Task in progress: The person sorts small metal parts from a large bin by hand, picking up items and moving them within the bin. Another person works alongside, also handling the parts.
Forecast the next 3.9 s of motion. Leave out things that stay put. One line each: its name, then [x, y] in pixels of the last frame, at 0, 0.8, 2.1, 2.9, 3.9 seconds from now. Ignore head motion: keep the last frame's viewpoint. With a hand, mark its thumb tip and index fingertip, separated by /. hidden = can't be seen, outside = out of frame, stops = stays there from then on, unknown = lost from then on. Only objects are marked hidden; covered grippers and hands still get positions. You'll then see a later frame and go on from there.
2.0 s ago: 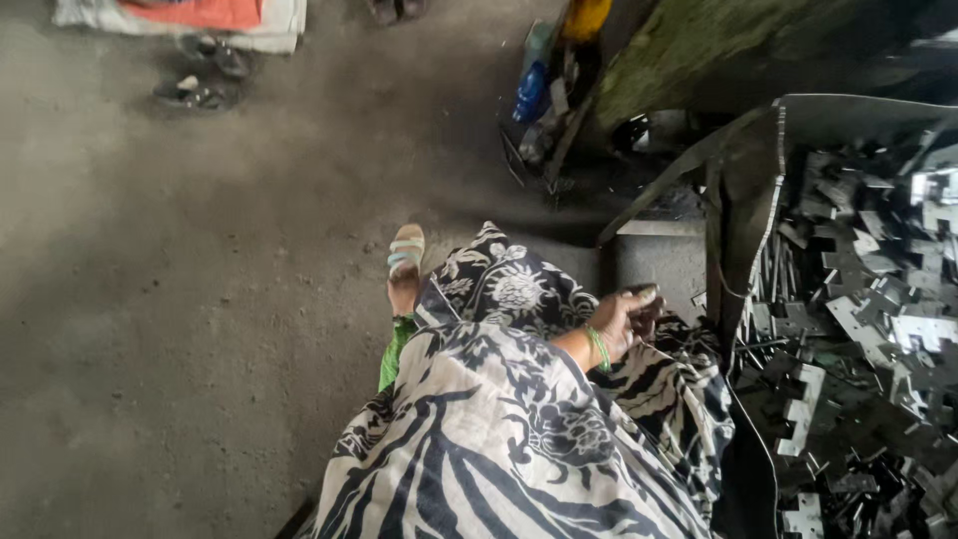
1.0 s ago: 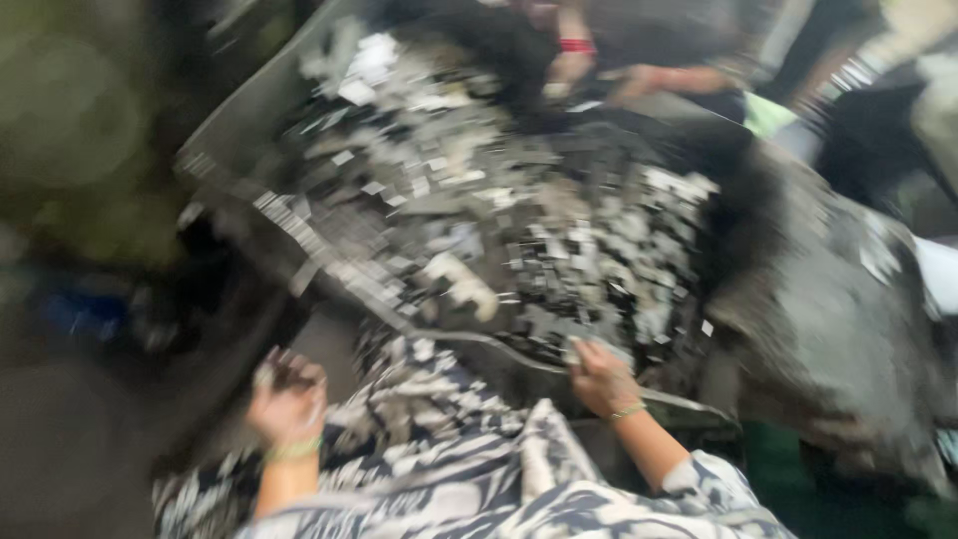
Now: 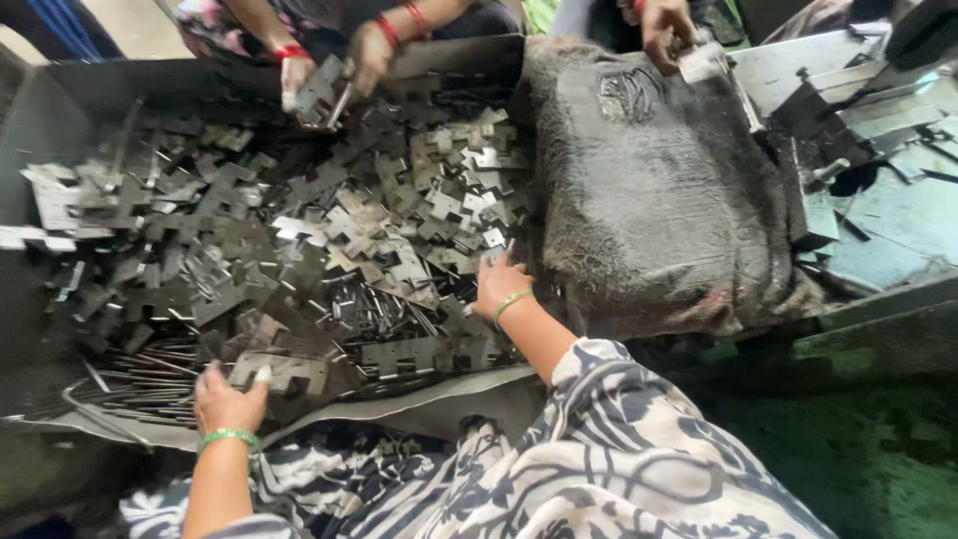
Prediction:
notched steel hinge leaf: [280, 373] [292, 361] [262, 408] [492, 297] [623, 215]
notched steel hinge leaf: hidden [485, 330] [444, 325] [494, 295] [634, 213]
notched steel hinge leaf: [398, 358] [398, 358] [398, 358] [398, 358] [196, 385]
left hand: [270, 373]/[213, 358] [283, 360]/[275, 341] [207, 386]/[252, 358] [357, 362]/[336, 325] [155, 359]/[177, 342]
right hand: [474, 307]/[489, 261] [503, 347]/[488, 320] [458, 346]/[454, 331] [497, 291]/[475, 267] [447, 368]/[432, 343]

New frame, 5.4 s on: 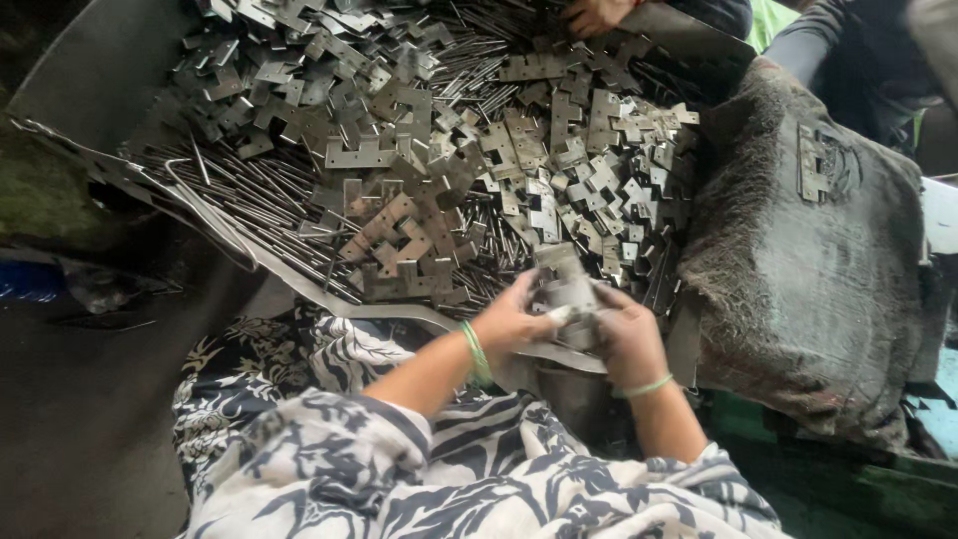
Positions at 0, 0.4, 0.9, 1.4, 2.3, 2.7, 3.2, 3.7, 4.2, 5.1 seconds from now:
notched steel hinge leaf: [560, 292] [819, 251] [797, 281] [797, 281] hidden hidden hidden hidden hidden hidden
notched steel hinge leaf: [576, 295] [830, 251] [811, 285] [811, 285] hidden hidden hidden hidden hidden hidden
notched steel hinge leaf: hidden [425, 237] [423, 226] [459, 265] [352, 240] [472, 283] [841, 246] [807, 293] [807, 293] hidden
notched steel hinge leaf: hidden hidden [552, 195] [548, 189] [608, 265] [492, 293] [852, 249] [822, 297] [822, 297] hidden
notched steel hinge leaf: hidden hidden hidden hidden hidden hidden hidden [502, 205] [383, 193] [474, 280]
notched steel hinge leaf: hidden hidden hidden hidden hidden hidden hidden [618, 291] [617, 302] [646, 287]
left hand: [552, 312]/[538, 274] [421, 281]/[430, 254] [429, 236]/[428, 223] [457, 273]/[447, 264] [350, 218]/[364, 211] [472, 259]/[498, 264] [466, 292]/[477, 292] [481, 239]/[521, 219] [377, 224]/[367, 186] [453, 286]/[465, 274]
right hand: [597, 318]/[591, 285] [809, 278]/[827, 261] [549, 240]/[550, 204] [553, 225]/[545, 203] [629, 251]/[623, 231] [501, 315]/[492, 277] [824, 283]/[840, 257] [638, 308]/[625, 284] [629, 309]/[625, 292] [651, 282]/[639, 282]

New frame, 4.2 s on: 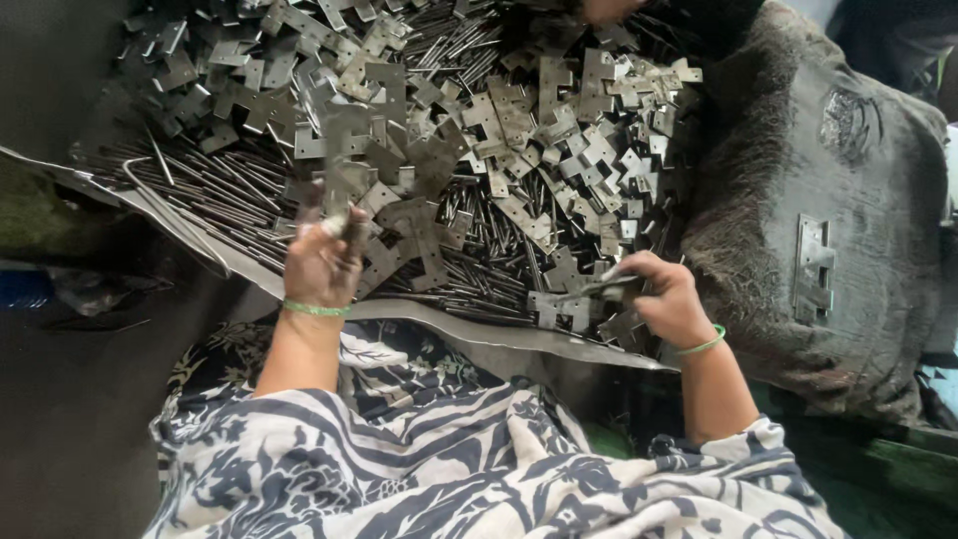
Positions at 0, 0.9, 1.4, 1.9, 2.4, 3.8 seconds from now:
notched steel hinge leaf: [344, 187] [458, 269] [474, 282] [761, 222] [829, 261] hidden
notched steel hinge leaf: [606, 287] [639, 267] [526, 260] [780, 226] [847, 268] hidden
notched steel hinge leaf: hidden hidden hidden hidden [470, 239] [448, 264]
left hand: [340, 221]/[328, 180] [436, 276]/[449, 262] [475, 271]/[492, 255] [431, 247]/[414, 177] [464, 252]/[478, 240] [436, 255]/[475, 257]
right hand: [620, 294]/[614, 276] [644, 262]/[632, 262] [527, 296]/[530, 245] [774, 252]/[794, 227] [658, 247]/[658, 224] [489, 300]/[479, 270]

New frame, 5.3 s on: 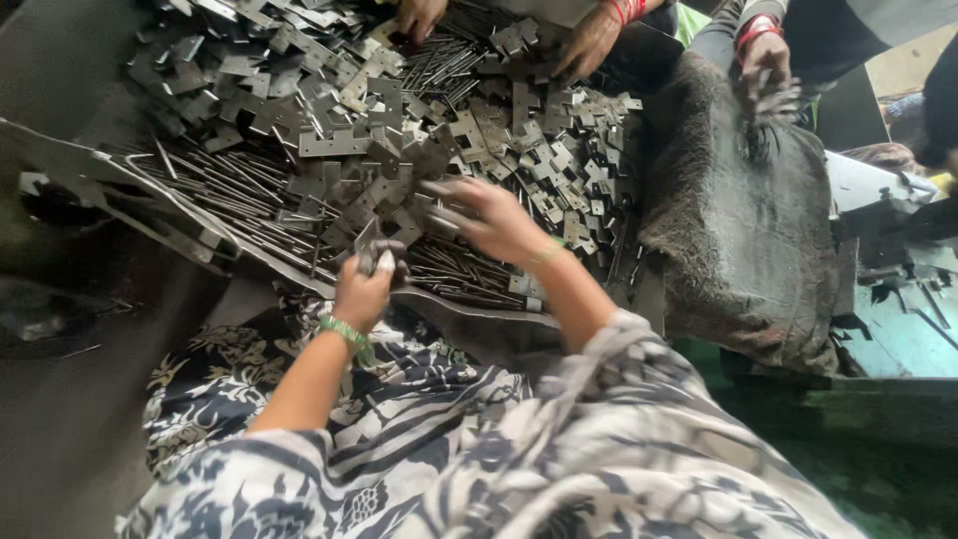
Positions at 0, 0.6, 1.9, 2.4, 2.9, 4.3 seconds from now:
notched steel hinge leaf: [371, 244] [443, 279] [692, 186] [722, 216] [722, 216] hidden
notched steel hinge leaf: hidden [533, 259] [704, 186] [733, 219] [733, 219] hidden
notched steel hinge leaf: hidden hidden hidden [430, 241] [427, 203] [706, 194]
notched steel hinge leaf: hidden hidden hidden [540, 298] [550, 308] [716, 195]
left hand: [395, 254]/[403, 255] [438, 282]/[445, 276] [407, 276]/[416, 221] [428, 261]/[422, 246] [443, 243]/[439, 221] [442, 254]/[469, 218]
right hand: [444, 217]/[434, 190] [528, 282]/[530, 268] [699, 215]/[700, 200] [562, 308]/[551, 279] [568, 317]/[548, 304] [709, 213]/[708, 202]

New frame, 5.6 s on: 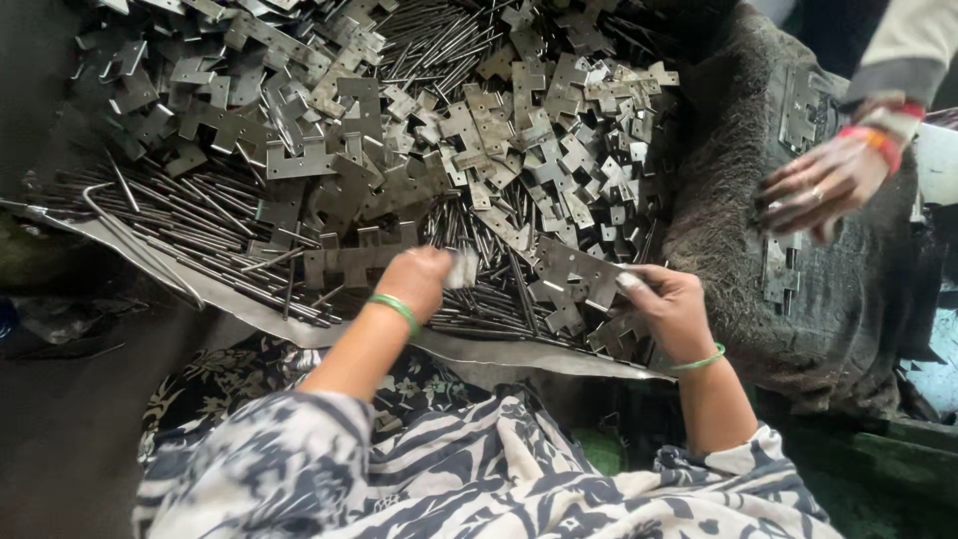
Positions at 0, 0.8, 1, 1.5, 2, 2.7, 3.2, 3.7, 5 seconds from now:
notched steel hinge leaf: [452, 268] [444, 286] [471, 292] [802, 226] [771, 251] [771, 251] [771, 251] hidden hidden
notched steel hinge leaf: [579, 273] [516, 265] [488, 300] [811, 230] [785, 255] [785, 255] [785, 255] hidden hidden
notched steel hinge leaf: [359, 258] [359, 258] [359, 258] [380, 246] [390, 261] [323, 200] [442, 299] [450, 285] [760, 248]
notched steel hinge leaf: hidden hidden hidden hidden hidden [558, 294] [564, 292] [488, 296] [776, 254]
notched steel hinge leaf: hidden hidden hidden hidden hidden hidden [369, 248] [369, 248] [344, 216]
left hand: [440, 274]/[446, 268] [436, 263]/[455, 244] [480, 270]/[488, 265] [396, 280]/[396, 241] [382, 264]/[384, 261] [386, 249]/[390, 188] [437, 298]/[447, 289] [436, 265]/[460, 256] [349, 193]/[375, 184]
right hand: [624, 281]/[614, 272] [525, 299]/[523, 269] [503, 340]/[496, 291] [793, 260]/[824, 229] [539, 276]/[524, 225] [567, 226]/[549, 200] [577, 308]/[573, 280] [517, 315]/[508, 287] [561, 304]/[544, 258]

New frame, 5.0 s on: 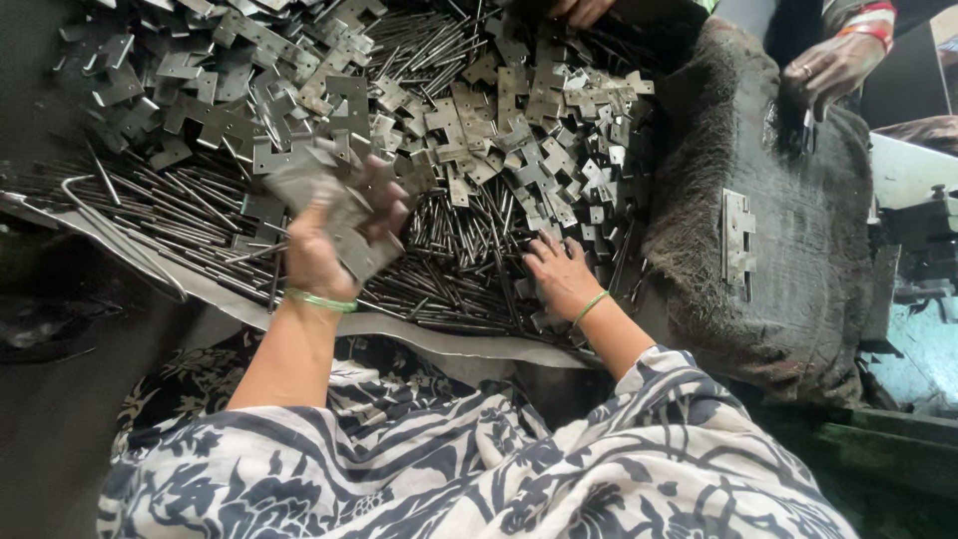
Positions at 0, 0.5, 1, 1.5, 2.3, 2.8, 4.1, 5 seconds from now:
notched steel hinge leaf: [335, 210] [469, 276] [391, 257] [442, 275] [667, 220] [751, 218] hidden hidden
notched steel hinge leaf: hidden [559, 289] [561, 270] [458, 284] [678, 224] [764, 223] hidden hidden
notched steel hinge leaf: hidden hidden hidden hidden [379, 204] [267, 222] [381, 273] [425, 277]
notched steel hinge leaf: hidden hidden hidden hidden hidden hidden [568, 223] [451, 288]
left hand: [339, 187]/[366, 178] [470, 269]/[466, 270] [413, 238]/[423, 228] [461, 284]/[479, 271] [376, 235]/[393, 207] [311, 225]/[313, 187] [384, 278]/[390, 268] [404, 253]/[451, 261]
right hand: [546, 301]/[529, 256] [570, 304]/[560, 286] [566, 250]/[565, 222] [484, 325]/[452, 276] [672, 260]/[692, 225] [693, 244]/[708, 211] [561, 239]/[564, 230] [463, 311]/[454, 268]

